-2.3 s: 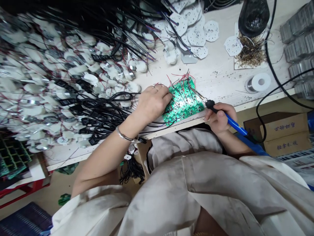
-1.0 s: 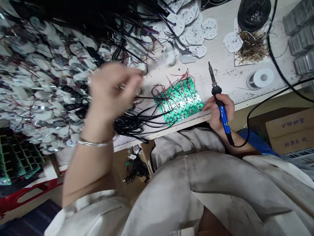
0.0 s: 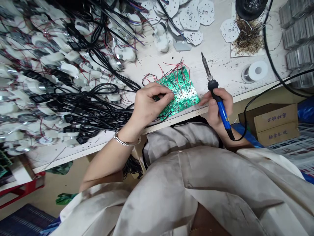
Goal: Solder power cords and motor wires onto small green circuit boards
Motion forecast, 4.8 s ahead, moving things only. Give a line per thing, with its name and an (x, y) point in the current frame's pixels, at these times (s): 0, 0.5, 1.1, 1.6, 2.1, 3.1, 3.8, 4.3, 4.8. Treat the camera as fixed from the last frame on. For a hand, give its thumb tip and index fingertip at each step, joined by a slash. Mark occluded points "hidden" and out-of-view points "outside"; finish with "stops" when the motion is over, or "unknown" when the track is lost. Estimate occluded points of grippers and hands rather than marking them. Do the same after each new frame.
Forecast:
blue soldering iron: (217, 98) (209, 111) (205, 108) (216, 109) (213, 102) (215, 104) (209, 107) (201, 108) (201, 108)
black power cord: (116, 73) (110, 68) (111, 68) (110, 67) (110, 66) (110, 67) (111, 68) stops
left hand: (172, 93)/(172, 96) (168, 85)/(166, 87) (169, 86)/(167, 86) (169, 86)/(167, 87) (169, 84)/(169, 86) (169, 83)/(170, 85) (168, 84)/(167, 86) stops
right hand: (211, 103)/(213, 94) (197, 105)/(194, 103) (195, 102)/(190, 102) (209, 103)/(203, 99) (209, 103)/(207, 96) (208, 103)/(205, 98) (200, 103)/(195, 101) (190, 102)/(187, 101) (191, 106)/(188, 101)

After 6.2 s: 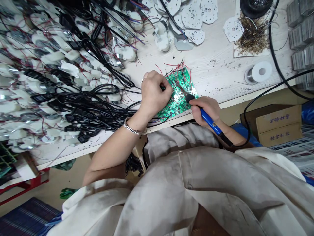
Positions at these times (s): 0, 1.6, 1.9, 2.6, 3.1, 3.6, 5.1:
blue soldering iron: (201, 111) (215, 103) (214, 106) (214, 105) (216, 102) (216, 101) (211, 120)
black power cord: hidden hidden outside (103, 43) (117, 74) (119, 73) (123, 76)
left hand: (167, 85)/(165, 88) (167, 88)/(167, 90) (113, 20)/(113, 22) unknown
right hand: (190, 106)/(187, 103) (207, 105)/(210, 97) (206, 105)/(208, 97) (206, 105)/(207, 97) (209, 104)/(210, 96) (209, 104)/(209, 96) (198, 115)/(196, 113)

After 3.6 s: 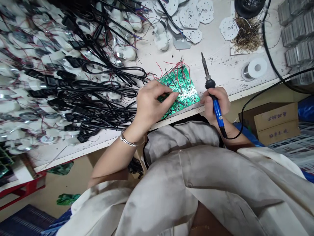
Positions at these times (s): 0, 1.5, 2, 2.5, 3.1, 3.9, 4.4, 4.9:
blue soldering iron: (214, 96) (210, 115) (209, 115) (211, 118) (212, 117) (214, 115) (212, 115) (212, 116)
right hand: (207, 99)/(208, 91) (198, 111)/(196, 109) (197, 112)/(195, 109) (201, 115)/(198, 112) unknown

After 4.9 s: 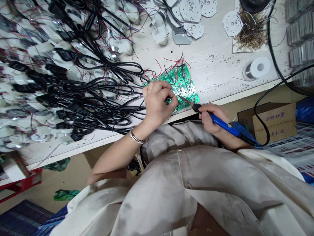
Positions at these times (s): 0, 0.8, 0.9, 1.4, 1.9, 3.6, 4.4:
blue soldering iron: (211, 117) (214, 105) (215, 105) (209, 103) (207, 103) (218, 124) (218, 124)
black power cord: (117, 68) (118, 68) (118, 68) (112, 65) hidden hidden hidden
left hand: (173, 95)/(172, 99) (173, 95)/(172, 100) (173, 96)/(173, 100) (156, 91)/(158, 86) unknown
right hand: (200, 113)/(198, 111) (208, 106)/(206, 98) (207, 105)/(206, 98) (201, 105)/(201, 96) (199, 105)/(199, 97) (211, 118)/(206, 119) (210, 119)/(206, 118)

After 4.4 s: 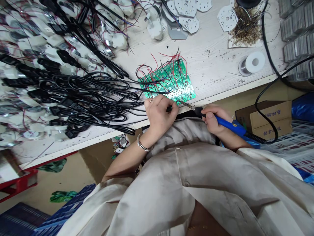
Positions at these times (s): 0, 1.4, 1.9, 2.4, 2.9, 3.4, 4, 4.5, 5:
blue soldering iron: (214, 118) (218, 115) (217, 120) (215, 122) (218, 120) (208, 92) (204, 95) stops
black power cord: (105, 62) (106, 61) (107, 61) (107, 61) (106, 61) (100, 58) (85, 50) (105, 65) hidden
black power cord: hidden hidden hidden hidden hidden hidden hidden outside (90, 16)
left hand: (172, 103)/(171, 109) (175, 103)/(174, 105) (176, 105)/(175, 107) (175, 105)/(174, 107) (176, 104)/(174, 107) (176, 103)/(175, 106) (160, 94)/(160, 95) (126, 36)/(122, 30) unknown
right hand: (206, 113)/(202, 113) (208, 111)/(204, 108) (210, 116)/(204, 114) (205, 118)/(200, 118) (210, 117)/(205, 114) (201, 97)/(202, 85) (196, 96)/(198, 84) (194, 98)/(194, 88) (194, 98)/(195, 88)

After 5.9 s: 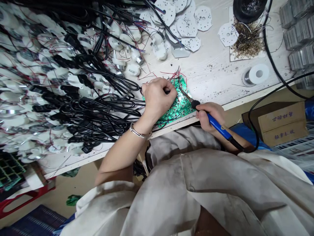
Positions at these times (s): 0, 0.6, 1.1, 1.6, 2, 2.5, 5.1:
blue soldering iron: (208, 116) (204, 116) (209, 115) (210, 114) (211, 114) (211, 114) (218, 113)
black power cord: (115, 77) (115, 77) (115, 77) (114, 77) (115, 78) (115, 78) (125, 84)
left hand: (170, 90)/(170, 92) (170, 90)/(171, 93) (171, 91)/(172, 94) (171, 91)/(172, 93) (171, 91)/(172, 93) (174, 90)/(174, 91) (128, 53)/(129, 51)
right hand: (199, 112)/(195, 108) (195, 112)/(192, 109) (201, 111)/(197, 107) (202, 111)/(199, 107) (202, 111)/(199, 106) (203, 111)/(200, 107) (212, 110)/(209, 104)

